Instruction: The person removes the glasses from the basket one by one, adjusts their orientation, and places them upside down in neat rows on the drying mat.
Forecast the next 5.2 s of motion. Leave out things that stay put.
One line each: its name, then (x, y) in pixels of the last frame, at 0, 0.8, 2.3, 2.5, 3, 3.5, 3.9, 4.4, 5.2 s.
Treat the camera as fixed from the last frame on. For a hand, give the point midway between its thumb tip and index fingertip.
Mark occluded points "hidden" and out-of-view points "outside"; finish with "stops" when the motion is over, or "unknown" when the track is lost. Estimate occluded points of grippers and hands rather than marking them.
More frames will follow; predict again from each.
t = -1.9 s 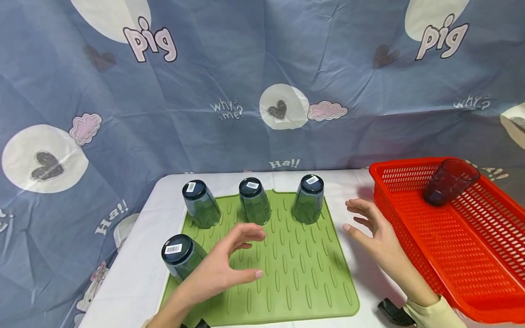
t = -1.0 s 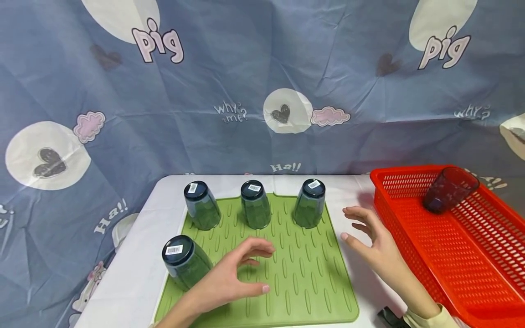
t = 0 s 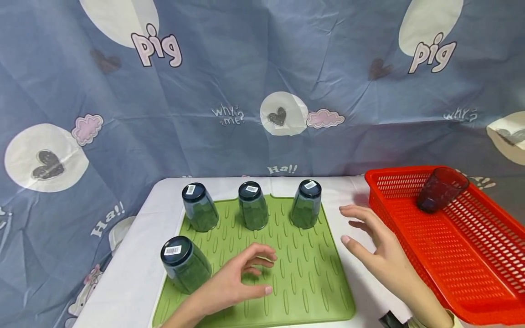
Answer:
right hand: (338, 227) (367, 246) (398, 213) (406, 201) (428, 184) (447, 168) (451, 164) (453, 166) (444, 174)

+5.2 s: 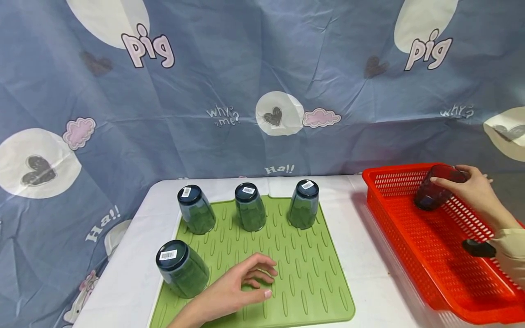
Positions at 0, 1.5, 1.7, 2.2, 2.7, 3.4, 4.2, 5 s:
dark blue translucent glass: (438, 187) (437, 187) (437, 186) (436, 180) (435, 178) (443, 182) (443, 185) (416, 193)
right hand: (442, 171) (439, 174) (440, 172) (438, 167) (438, 165) (448, 170) (462, 174) (441, 188)

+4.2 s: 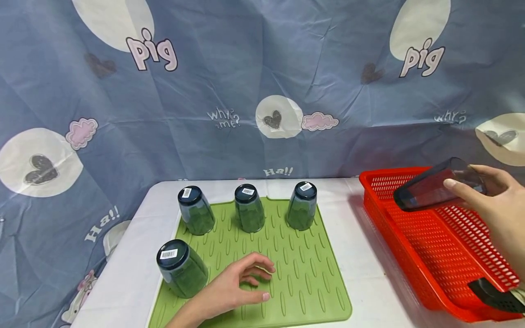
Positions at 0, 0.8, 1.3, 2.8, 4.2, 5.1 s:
dark blue translucent glass: (436, 186) (411, 193) (392, 195) (363, 199) (332, 217) (307, 235)
left hand: (266, 279) (265, 277) (264, 275) (259, 265) (263, 249) (262, 246)
right hand: (454, 176) (435, 189) (416, 192) (388, 195) (355, 209) (329, 225)

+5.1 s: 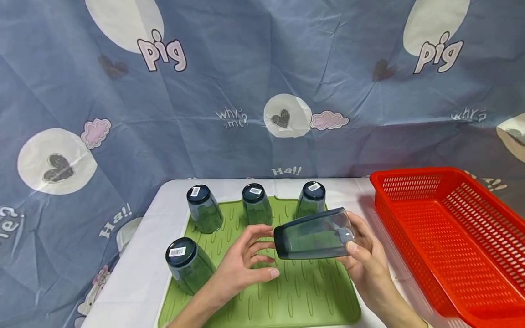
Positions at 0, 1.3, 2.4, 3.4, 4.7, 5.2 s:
dark blue translucent glass: (314, 236) (297, 249) (294, 248) (294, 253) (281, 255) (277, 254)
left hand: (268, 246) (274, 252) (271, 252) (269, 254) (256, 253) (254, 252)
right hand: (338, 227) (319, 241) (318, 236) (338, 221) (345, 217) (347, 216)

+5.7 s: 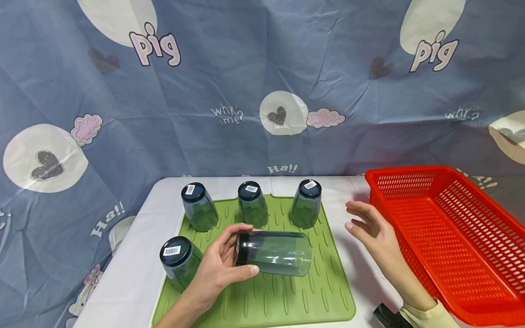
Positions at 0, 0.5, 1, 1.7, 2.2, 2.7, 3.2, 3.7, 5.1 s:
dark blue translucent glass: (273, 253) (270, 251) (266, 254) (262, 254) (254, 248) (248, 247) (250, 251) (251, 254) (255, 258)
left hand: (249, 248) (242, 243) (242, 243) (242, 240) (240, 236) (241, 236) (247, 241) (250, 241) (254, 246)

